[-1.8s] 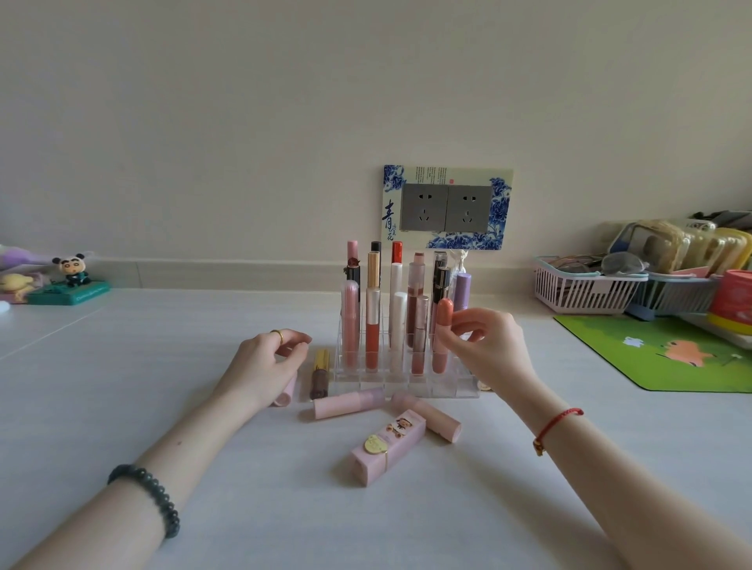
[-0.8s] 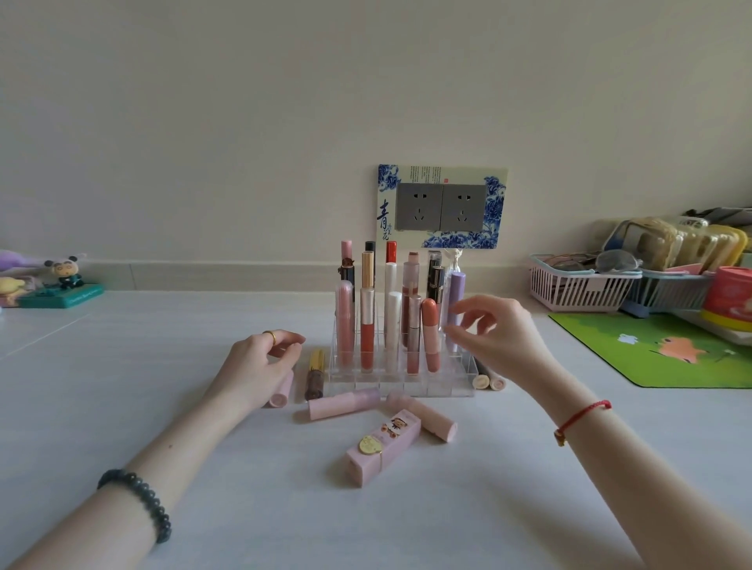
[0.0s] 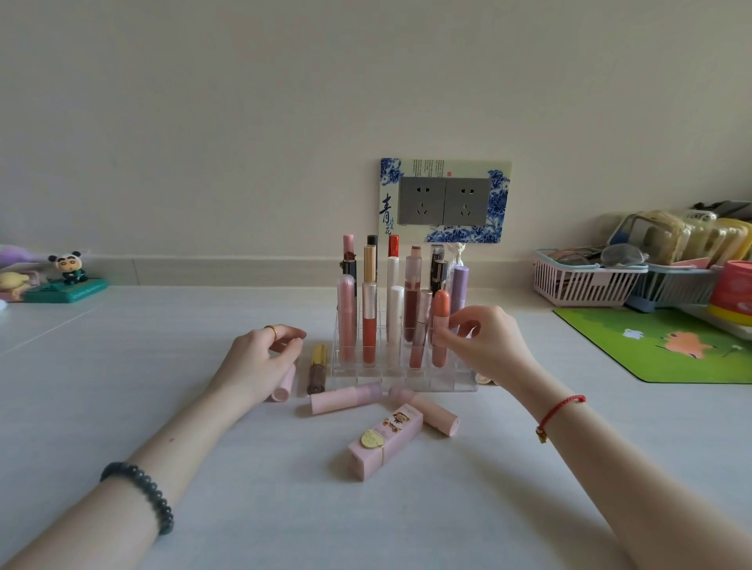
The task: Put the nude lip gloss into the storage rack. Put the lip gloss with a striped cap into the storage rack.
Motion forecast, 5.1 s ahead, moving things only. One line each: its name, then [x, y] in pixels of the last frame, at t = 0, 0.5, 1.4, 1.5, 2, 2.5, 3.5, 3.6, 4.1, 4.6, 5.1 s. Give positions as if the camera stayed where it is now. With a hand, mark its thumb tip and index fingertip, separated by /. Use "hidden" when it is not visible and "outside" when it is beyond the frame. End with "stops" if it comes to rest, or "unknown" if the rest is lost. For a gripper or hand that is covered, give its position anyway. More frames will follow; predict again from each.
lip gloss with orange-striped cap: hidden hidden hidden hidden hidden hidden [499, 363] [504, 353] [475, 302] [459, 331] [457, 335]
left hand: [297, 334]/[306, 332] [296, 332]/[306, 330] [297, 334]/[306, 332] [296, 334]/[306, 331] [297, 333]/[307, 333] [296, 333]/[306, 332] [294, 335]/[302, 332] [293, 336]/[302, 332] [297, 337]/[303, 330] [297, 334]/[305, 328] [341, 373]/[343, 369]
right hand: [433, 319]/[440, 333] [433, 321]/[441, 328] [434, 314]/[441, 329] [433, 312]/[440, 329] [431, 315]/[440, 329] [432, 312]/[441, 330] [484, 339]/[513, 363] [490, 328]/[512, 360] [471, 295]/[479, 278] [456, 319]/[464, 307] [453, 322]/[460, 307]

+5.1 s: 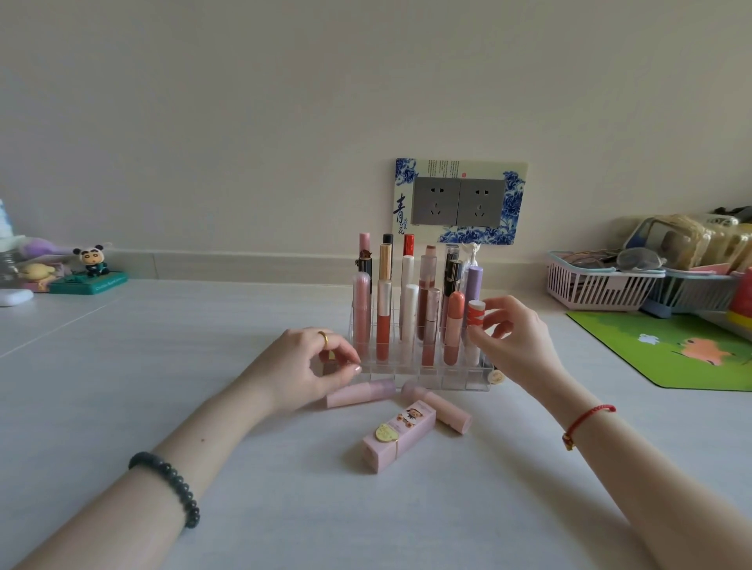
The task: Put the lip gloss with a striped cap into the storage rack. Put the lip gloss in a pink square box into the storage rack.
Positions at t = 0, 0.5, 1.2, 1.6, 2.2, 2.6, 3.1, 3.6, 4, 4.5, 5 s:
frosted pink lip gloss tube: [361, 394] [363, 390] [346, 306] [356, 331] [358, 347] stops
frosted pink lip gloss tube: [438, 408] [438, 408] [438, 408] [438, 408] [438, 408] [440, 408] [439, 412] [419, 366] [389, 322] [383, 343] [381, 352]
left hand: [356, 368]/[357, 364] [379, 393]/[376, 371] [347, 308]/[348, 301] [360, 332]/[357, 328] [363, 346]/[359, 346] [361, 348]/[352, 348] [330, 312]/[331, 330] [307, 332]/[311, 327] [312, 347]/[310, 333] [314, 349]/[310, 331] [320, 357]/[312, 334]
right hand: [467, 321]/[473, 307] [478, 299]/[484, 292] [509, 287]/[495, 290] [509, 285]/[494, 299] [424, 357]/[422, 360] [406, 376]/[419, 378] [398, 387]/[417, 392] [406, 340]/[409, 350] [389, 302]/[393, 304] [380, 321]/[384, 322] [377, 328]/[383, 328]

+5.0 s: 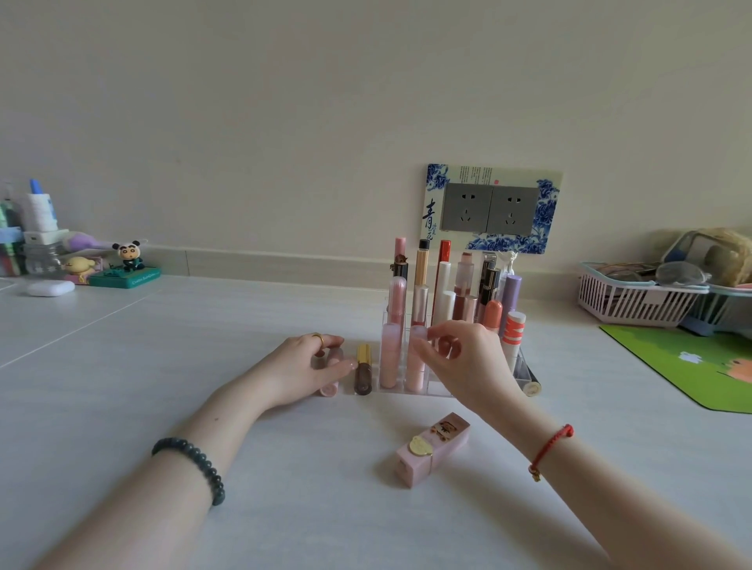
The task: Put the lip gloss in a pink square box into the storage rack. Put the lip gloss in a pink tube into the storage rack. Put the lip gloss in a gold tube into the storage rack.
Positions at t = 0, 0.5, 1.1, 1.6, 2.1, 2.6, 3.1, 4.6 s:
frosted pink lip gloss tube: [331, 373] [330, 368] [395, 332] [457, 313] [447, 349] [443, 361] stops
gold-capped lip gloss: [363, 369] [363, 369] [363, 369] [363, 369] [363, 369] [363, 369] [367, 365] [497, 320]
left hand: [352, 360]/[343, 336] [353, 394]/[337, 334] [429, 393]/[413, 277] [435, 330]/[412, 265] [350, 337]/[351, 314] [351, 344]/[351, 321] [377, 380]/[362, 323] [394, 316]/[381, 269]
right hand: [413, 334]/[417, 333] [417, 330]/[423, 324] [425, 337]/[412, 325] [447, 313]/[454, 299] [443, 337]/[443, 339] [437, 336]/[436, 346] [440, 342]/[441, 353] [478, 320]/[480, 305]

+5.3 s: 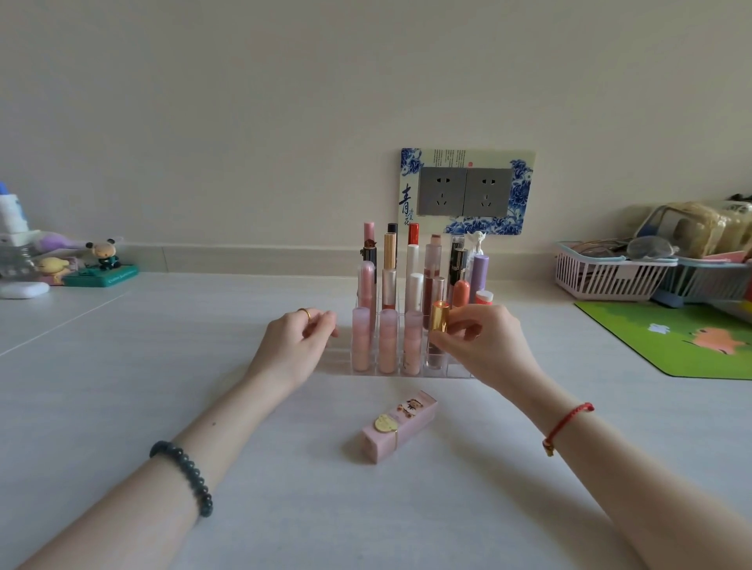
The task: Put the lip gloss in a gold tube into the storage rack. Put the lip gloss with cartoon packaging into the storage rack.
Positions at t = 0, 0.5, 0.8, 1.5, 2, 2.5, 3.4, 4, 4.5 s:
square pink cartoon lip gloss: [399, 427] [399, 427] [402, 424] [406, 343] [426, 333] [468, 312] [461, 339] stops
left hand: [332, 309]/[338, 337] [382, 341]/[363, 376] [437, 414]/[406, 386] [429, 353]/[402, 338] [422, 347]/[416, 329] [317, 283]/[327, 289] [333, 320]/[345, 334] [337, 324]/[346, 341] [341, 327]/[350, 349]
right hand: [431, 332]/[432, 327] [429, 335]/[435, 336] [436, 310]/[446, 314] [434, 303]/[431, 312] [431, 318]/[428, 291] [476, 293]/[463, 272] [461, 317]/[451, 305] [467, 304]/[462, 289] [498, 330]/[504, 340]

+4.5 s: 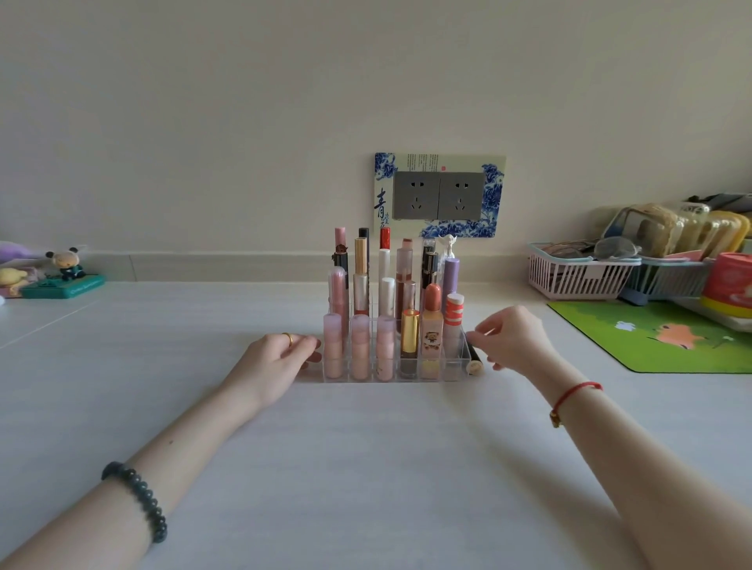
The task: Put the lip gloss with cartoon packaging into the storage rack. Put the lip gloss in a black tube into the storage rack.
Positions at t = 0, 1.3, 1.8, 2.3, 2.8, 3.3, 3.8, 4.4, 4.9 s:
black lip gloss tube: [471, 356] [464, 322] [457, 345] stops
left hand: [312, 334]/[323, 356] [313, 328]/[326, 349] [312, 328]/[314, 363] [308, 318]/[318, 325] [338, 327]/[335, 311] [334, 328]/[332, 314] [322, 312]/[323, 306] [345, 273]/[333, 273] [347, 284]/[338, 282]
right hand: [471, 332]/[477, 342] [461, 325]/[465, 318] [448, 342]/[457, 342] [456, 305]/[471, 297] [403, 317]/[409, 297] [426, 323]/[428, 305] [448, 281]/[447, 272] [425, 287]/[425, 281] [422, 276]/[423, 268]

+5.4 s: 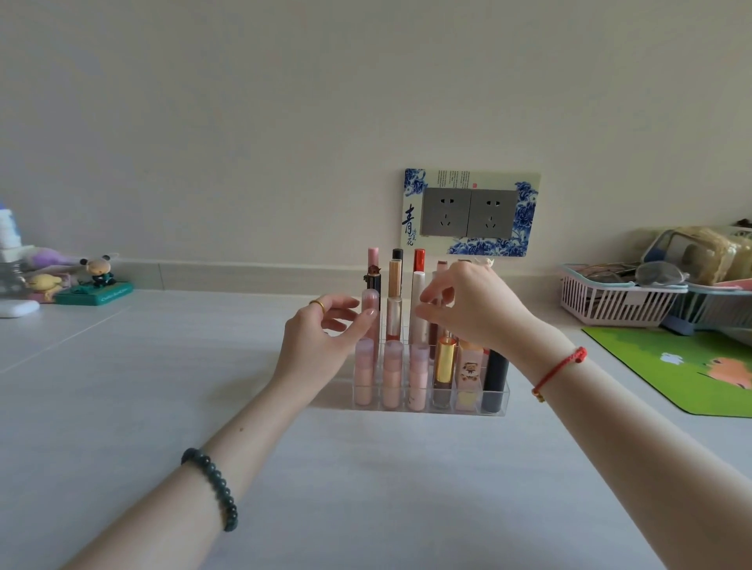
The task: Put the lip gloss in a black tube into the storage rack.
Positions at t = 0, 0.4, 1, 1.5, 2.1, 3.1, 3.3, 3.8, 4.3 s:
left hand: [373, 305]/[362, 304] [362, 318]/[354, 318] [367, 328]/[359, 332] [366, 330]/[357, 333] [366, 331]/[359, 333] [366, 333]/[360, 336] stops
right hand: [411, 300]/[414, 294] [412, 302]/[415, 297] [433, 337]/[435, 328] [450, 349]/[455, 338] [442, 346]/[447, 328] [427, 343]/[439, 337] [427, 344]/[437, 337] [460, 347]/[467, 336] [492, 335]/[493, 329]

